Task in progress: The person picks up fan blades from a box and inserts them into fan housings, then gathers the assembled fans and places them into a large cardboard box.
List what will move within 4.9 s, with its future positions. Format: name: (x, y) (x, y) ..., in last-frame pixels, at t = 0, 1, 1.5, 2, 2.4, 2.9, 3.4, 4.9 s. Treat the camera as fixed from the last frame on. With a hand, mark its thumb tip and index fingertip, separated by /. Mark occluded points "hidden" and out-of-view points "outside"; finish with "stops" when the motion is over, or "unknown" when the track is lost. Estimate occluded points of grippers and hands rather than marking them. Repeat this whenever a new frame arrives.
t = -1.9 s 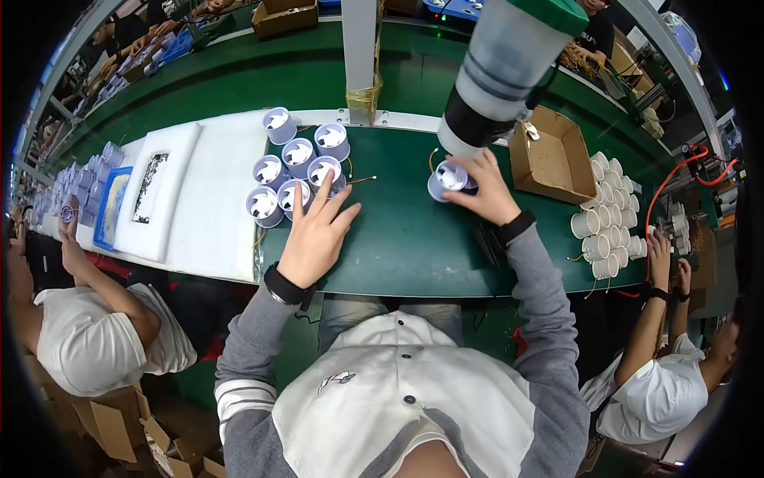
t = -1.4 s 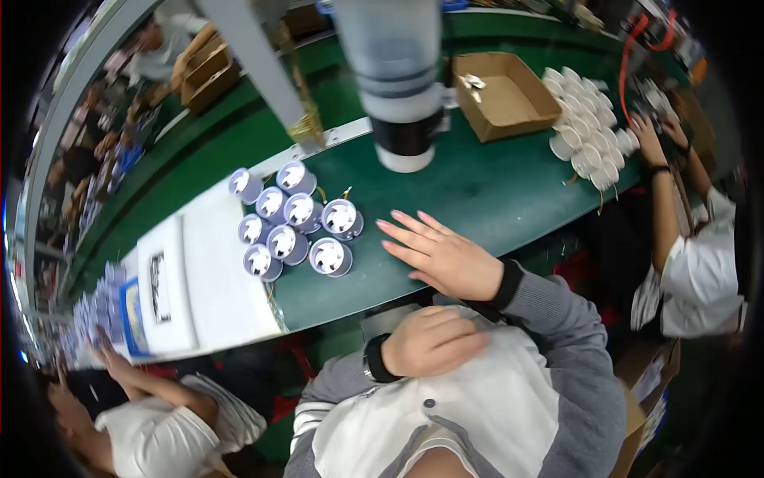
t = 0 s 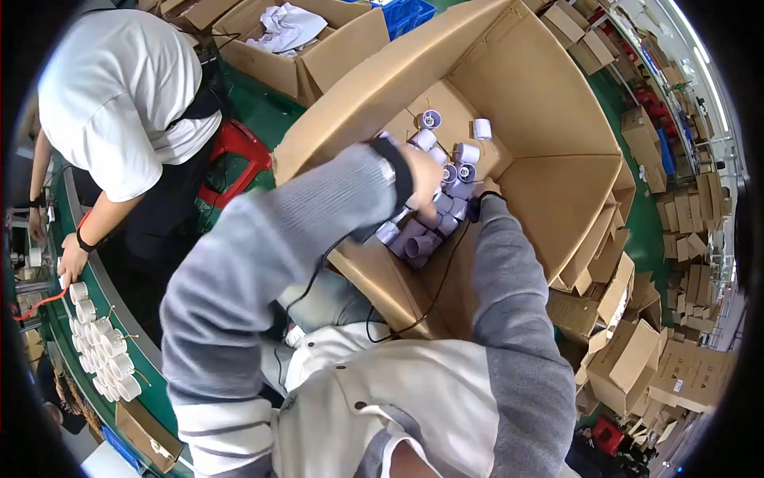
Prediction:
lavender fan housing: hidden hidden (439, 139) (259, 279) (207, 470) (232, 477) outside hidden
pair of lavender fan housings: hidden hidden (458, 163) (441, 179) (212, 424) (220, 458) (216, 468) hidden
left hand: (438, 208)/(426, 194) (422, 166)/(407, 162) (450, 136)/(442, 133) (353, 355)/(229, 172) (210, 474)/(189, 462) (230, 466)/outside (225, 477)/outside (420, 170)/(405, 156)
right hand: (478, 185)/(486, 181) (455, 185)/(454, 181) (459, 154)/(468, 145) (448, 228)/(434, 16) (204, 436)/(182, 415) (228, 463)/(203, 463) (216, 459)/(193, 468) (439, 168)/(453, 162)

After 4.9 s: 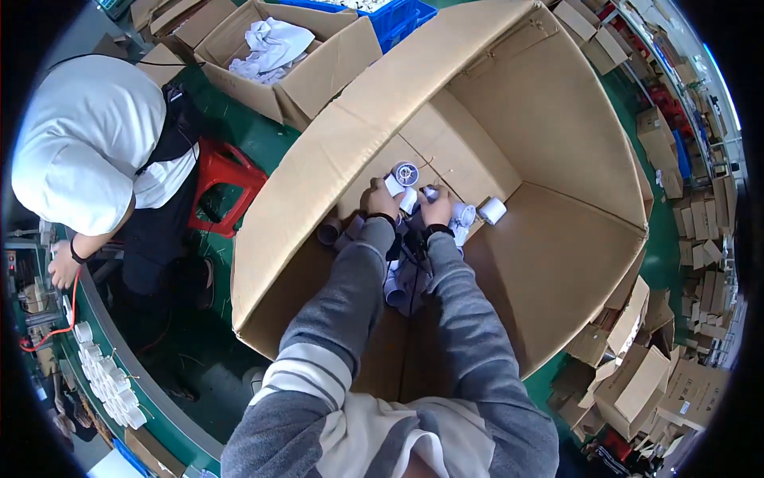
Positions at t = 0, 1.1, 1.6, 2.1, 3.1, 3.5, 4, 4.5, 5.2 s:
bunch of three lavender fan housings: hidden (415, 183) (417, 183) (419, 187) (401, 185) (415, 146) outside (170, 471) outside
left hand: (398, 200)/(381, 185) (402, 203)/(403, 169) (409, 201)/(419, 192) (407, 207)/(410, 197) (408, 196)/(406, 196) (431, 167)/(429, 165) (235, 358)/(205, 319) outside/(169, 476) outside
right hand: (420, 196)/(436, 187) (426, 205)/(442, 179) (424, 209)/(439, 181) (420, 206)/(437, 184) (426, 195)/(420, 187) (432, 178)/(443, 153) (448, 205)/(453, 196) (428, 180)/(437, 173) (429, 162)/(438, 156)

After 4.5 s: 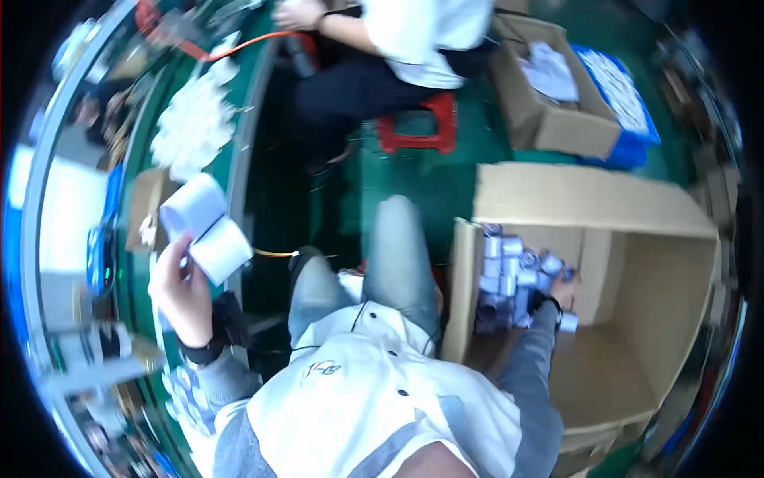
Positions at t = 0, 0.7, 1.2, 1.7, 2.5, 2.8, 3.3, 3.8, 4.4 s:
bunch of three lavender fan housings: (205, 229) (189, 321) (181, 320) stops
left hand: (191, 253)/(186, 231) (187, 327)/(178, 318) (317, 253)/(316, 244) (570, 315)/(568, 313) (541, 270)/(542, 266) (537, 279)/(549, 274) (541, 274)/(549, 266) (547, 274)/(552, 271) (545, 276)/(551, 274)
right hand: (566, 271)/(574, 273) (575, 262)/(582, 265) (560, 277)/(570, 277) (541, 286)/(557, 284) (532, 285)/(547, 296) (545, 284)/(556, 291) (558, 316)/(573, 324) (564, 303)/(577, 302) (548, 303)/(559, 300)

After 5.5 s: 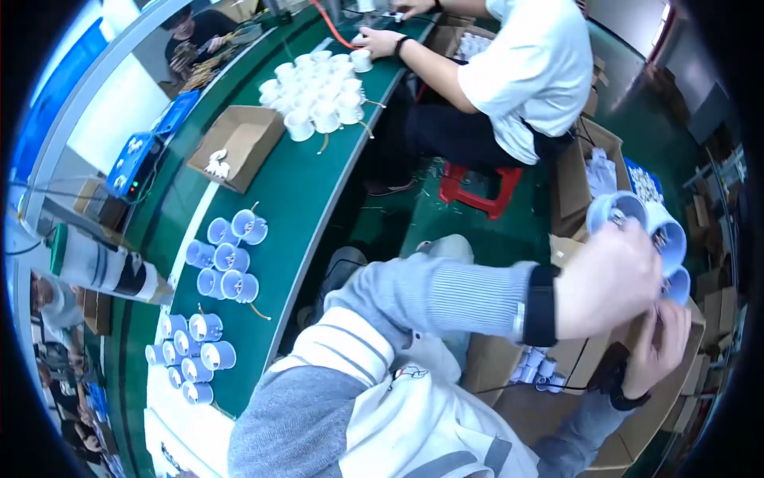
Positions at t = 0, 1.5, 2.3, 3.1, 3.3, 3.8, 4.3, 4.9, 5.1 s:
bunch of four lavender fan housings: (645, 237) (252, 184) stops
pair of lavender fan housings: hidden hidden (542, 369) (540, 378) (538, 383) (536, 381) (542, 384) (574, 422) (595, 469)
left hand: (620, 277)/(620, 265) (572, 348)/(573, 346) (505, 294)/(514, 287) (542, 338)/(547, 338) (535, 341)/(540, 342) (542, 353)/(544, 355) (538, 343)/(542, 345) (550, 357)/(552, 354) (575, 392)/(578, 389)
right hand: (644, 302)/(652, 296) (613, 337)/(612, 328) (539, 369)/(551, 371) (526, 381)/(532, 382) (528, 381)/(533, 381) (528, 382)/(529, 381) (534, 381)/(536, 382) (574, 430)/(578, 430) (589, 470)/(600, 466)

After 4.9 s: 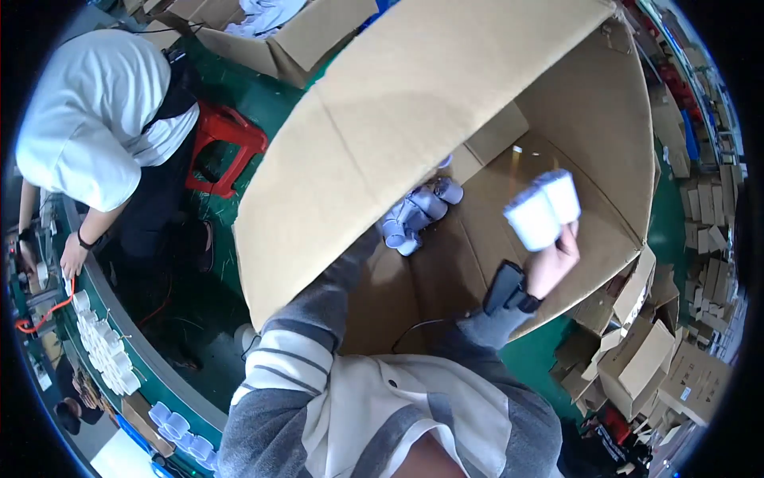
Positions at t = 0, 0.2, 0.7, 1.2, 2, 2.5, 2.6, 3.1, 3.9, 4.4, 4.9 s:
bunch of four lavender fan housings: (169, 414) (169, 414) (169, 414) (169, 414) (169, 414) (169, 414) (169, 414) (169, 414) (174, 433) (178, 446) (170, 452)
pair of lavender fan housings: (542, 209) (626, 268) (131, 416) (185, 411) (189, 431) stops
pair of lavender fan housings: hidden (490, 187) (186, 446) (211, 441) (213, 446) (207, 458) stops
large cardboard box: (448, 185) (448, 185) (448, 185) (448, 185) (448, 185) (335, 291) (328, 302) (224, 412) (356, 255) (367, 216) (437, 221)
shallow cardboard tray of fan blades: (146, 424) (146, 424) (146, 424) (146, 424) (146, 424) (146, 424) (144, 420) (147, 415) (156, 435) stops
left hand: (438, 172)/(437, 164) (494, 202)/(494, 191) (197, 447)/(185, 449) (214, 441)/(206, 442) (212, 448)/(207, 450) (131, 428)/(131, 430) (130, 413)/(129, 418) (137, 390)/(137, 391) (183, 400)/(154, 377) (191, 405)/(170, 393) (248, 350)/(235, 346)
right hand: (550, 226)/(556, 218) (615, 294)/(628, 271) (136, 418)/(117, 412) (187, 409)/(178, 404) unknown

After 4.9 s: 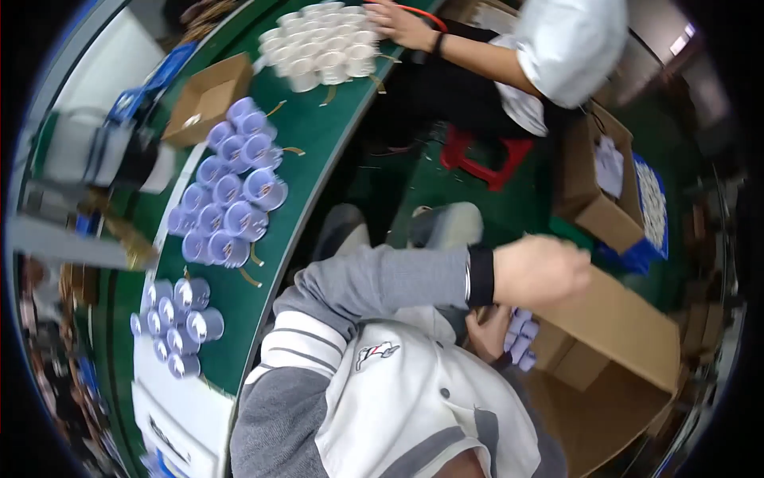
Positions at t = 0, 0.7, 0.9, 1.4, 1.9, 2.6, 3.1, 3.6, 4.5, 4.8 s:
large cardboard box: (585, 364) (592, 353) (587, 315) (608, 306) (607, 304) (570, 321) (578, 322) (561, 311) (588, 307) (581, 307)
empty medium cardboard box: hidden hidden (494, 376) (494, 376) (494, 376) (494, 376) (494, 376) (485, 374) (473, 371) (475, 375)
left hand: (549, 296)/(552, 285) (608, 289)/(612, 290) (596, 242)/(604, 236) (579, 288)/(577, 265) (641, 278)/(644, 267) (591, 275)/(601, 260) (654, 297)/(656, 278) (581, 279)/(584, 276) (601, 311)/(615, 302) (593, 301)/(615, 297)
right hand: (474, 310)/(509, 289) (534, 263)/(543, 241) (566, 299)/(566, 270) (556, 353)/(565, 325) (591, 315)/(592, 289) (605, 326)/(605, 331) (653, 294)/(652, 291) (563, 324)/(563, 324) (424, 366)/(438, 373) (406, 383)/(411, 384)

